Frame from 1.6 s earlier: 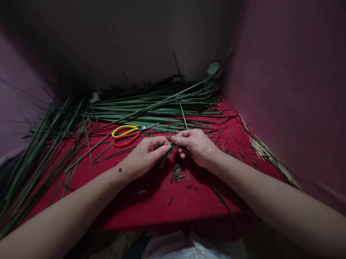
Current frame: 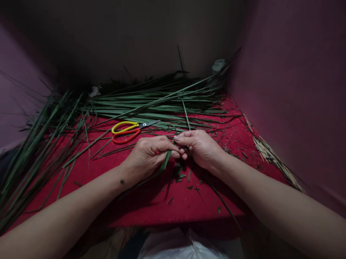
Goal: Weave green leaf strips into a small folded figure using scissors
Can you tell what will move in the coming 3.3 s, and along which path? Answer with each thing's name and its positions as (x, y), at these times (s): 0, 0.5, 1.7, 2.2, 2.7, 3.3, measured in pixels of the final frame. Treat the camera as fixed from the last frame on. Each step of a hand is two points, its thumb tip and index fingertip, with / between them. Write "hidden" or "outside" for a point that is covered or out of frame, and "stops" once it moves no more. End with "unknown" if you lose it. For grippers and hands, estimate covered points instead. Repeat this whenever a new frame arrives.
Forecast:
partly woven green leaf strip figure: (174, 146) (174, 148) (177, 140) (175, 139) (171, 147) (170, 149)
left hand: (180, 154)/(185, 155) (178, 160)/(185, 162) (177, 157)/(187, 148) (166, 131)/(164, 129) (166, 134)/(170, 132) (166, 133)/(169, 131)
right hand: (172, 138)/(179, 144) (171, 138)/(178, 144) (178, 137)/(179, 138) (176, 139)/(178, 138) (172, 147)/(174, 147) (170, 150)/(173, 151)

